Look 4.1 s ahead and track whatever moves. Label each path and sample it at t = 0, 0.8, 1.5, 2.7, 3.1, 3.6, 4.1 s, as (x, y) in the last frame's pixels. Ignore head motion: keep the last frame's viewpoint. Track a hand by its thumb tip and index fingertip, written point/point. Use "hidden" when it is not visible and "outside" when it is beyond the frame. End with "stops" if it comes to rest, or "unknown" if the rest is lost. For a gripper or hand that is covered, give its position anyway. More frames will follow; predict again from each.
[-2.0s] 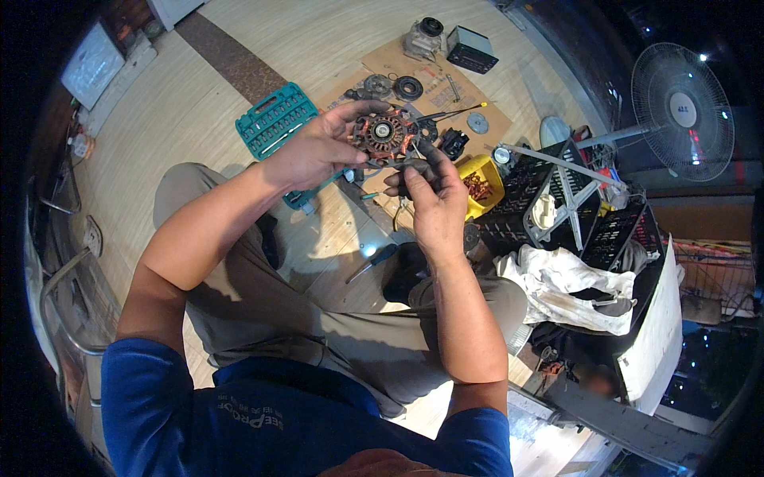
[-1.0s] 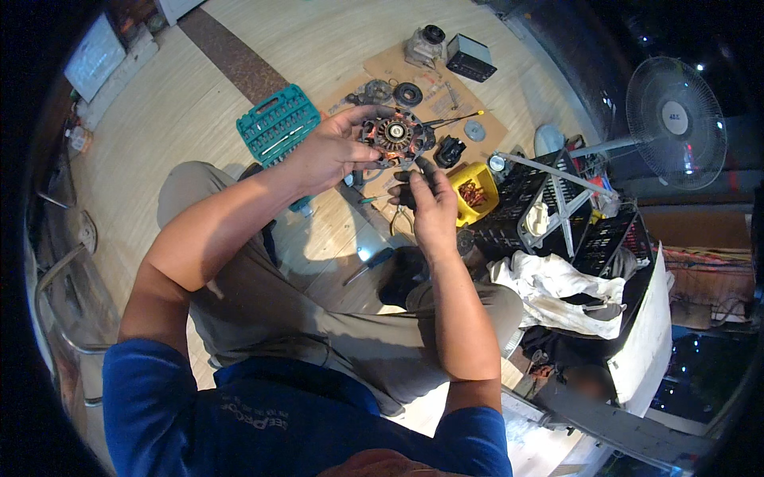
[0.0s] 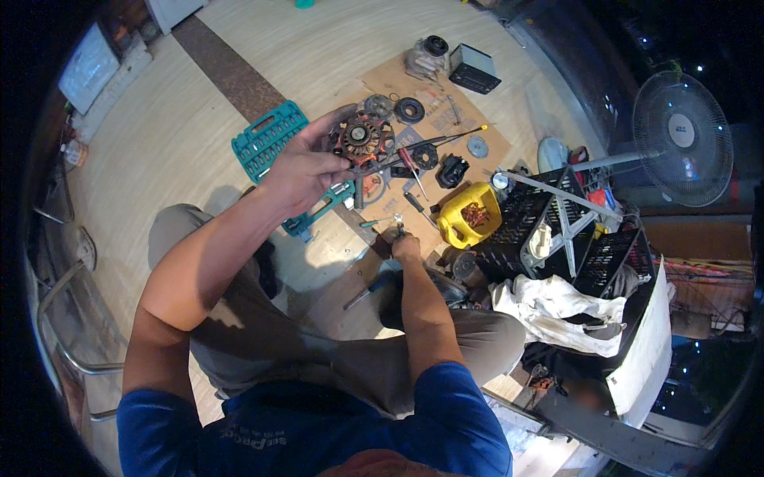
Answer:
yellow-handled cutting pliers: (400, 228) (400, 228) (400, 228) (400, 228) (400, 228) (395, 231) (403, 206)
right hand: (395, 238)/(402, 239) (377, 245)/(387, 244) (374, 245)/(384, 245) (382, 242)/(390, 244) (397, 241)/(403, 239) (394, 246)/(405, 242) (413, 198)/(412, 190)

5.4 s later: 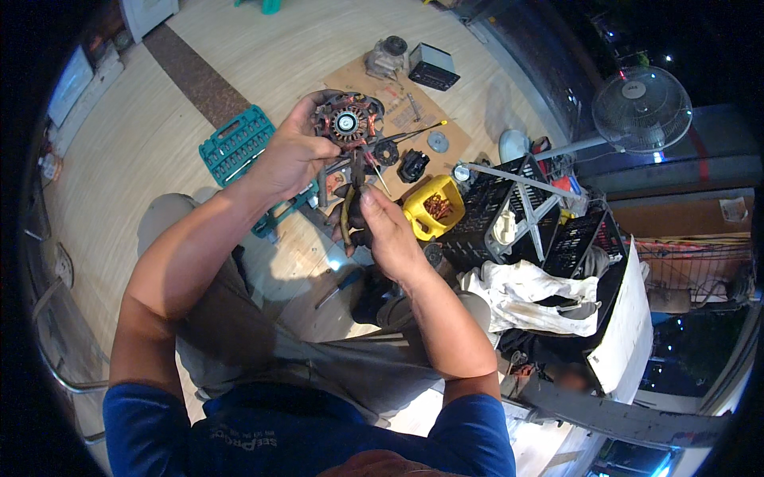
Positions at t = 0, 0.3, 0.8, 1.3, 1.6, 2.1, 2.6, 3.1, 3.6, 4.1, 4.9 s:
round motor armature with copper windings: (347, 122) (349, 125) (349, 128) (349, 132) (350, 134) (348, 135) (349, 138) (345, 137) (339, 132) (343, 138) (344, 140)
yellow-handled cutting pliers: (356, 191) (356, 196) (354, 194) (355, 196) (357, 199) (362, 201) (359, 204) (355, 205) (356, 202) (353, 204) (344, 208)
left hand: (335, 148)/(346, 98) (339, 152)/(345, 101) (336, 154)/(340, 102) (337, 158)/(340, 101) (338, 160)/(343, 102) (332, 160)/(344, 107) (332, 160)/(345, 105) (327, 159)/(342, 105) (321, 156)/(341, 117) (323, 161)/(340, 112) (326, 163)/(341, 113)
right hand: (364, 192)/(339, 200) (371, 184)/(343, 197) (374, 180)/(342, 194) (380, 177)/(344, 197) (379, 180)/(346, 203) (387, 177)/(347, 201) (380, 180)/(348, 205) (370, 183)/(348, 213) (375, 184)/(347, 206) (372, 184)/(344, 209) (364, 186)/(332, 210)

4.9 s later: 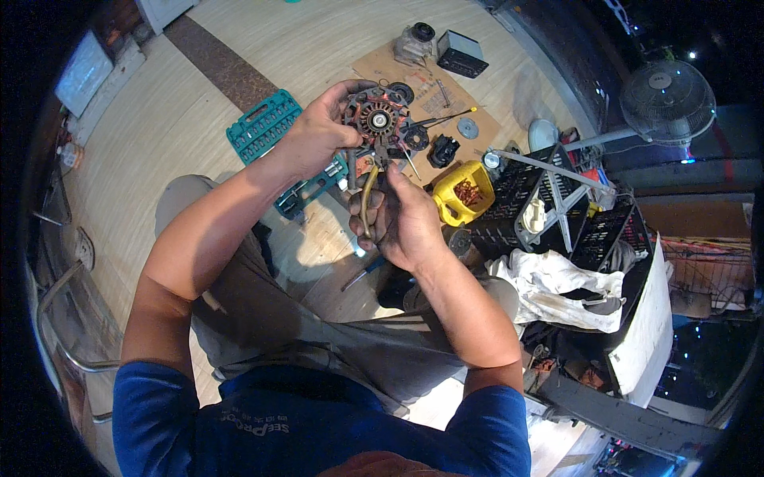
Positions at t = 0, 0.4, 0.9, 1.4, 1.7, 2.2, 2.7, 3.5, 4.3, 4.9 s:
round motor armature with copper windings: (376, 117) (372, 116) (369, 116) (363, 118) (363, 122) (358, 105) (363, 115) (361, 119) (358, 117) (354, 110)
yellow-handled cutting pliers: (377, 179) (377, 178) (375, 179) (372, 182) (364, 187) (375, 176) (372, 178) (367, 181) (398, 164) (394, 159)
left hand: (358, 138)/(372, 91) (355, 136)/(368, 87) (355, 135)/(369, 83) (343, 135)/(369, 82) (341, 138)/(371, 84) (336, 125)/(360, 87) (340, 132)/(367, 90) (333, 131)/(365, 89) (339, 131)/(365, 94) (333, 123)/(351, 89)
right hand: (397, 162)/(363, 185) (399, 160)/(358, 176) (398, 161)/(358, 176) (389, 165)/(354, 184) (384, 171)/(349, 194) (400, 160)/(353, 174) (396, 157)/(352, 184) (384, 169)/(351, 187) (396, 179)/(420, 147) (394, 171)/(419, 150)

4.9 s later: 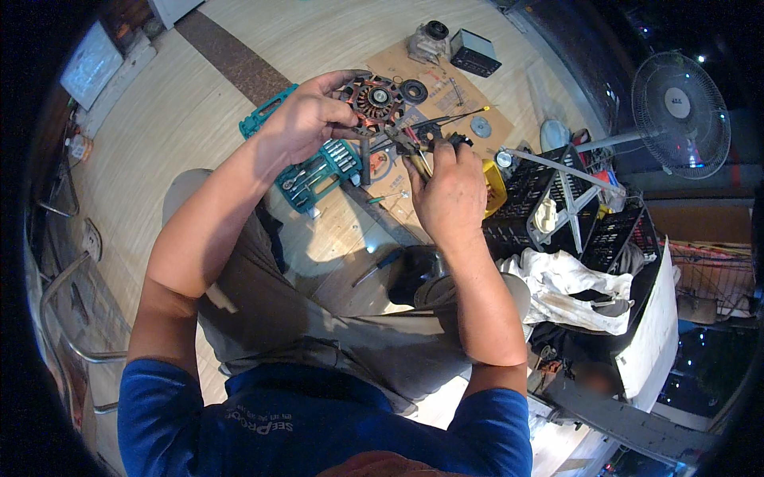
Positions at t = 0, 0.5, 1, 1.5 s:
right hand: (412, 165)/(438, 144) (405, 165)/(436, 146) (399, 167)/(425, 155) (405, 161)/(424, 149)

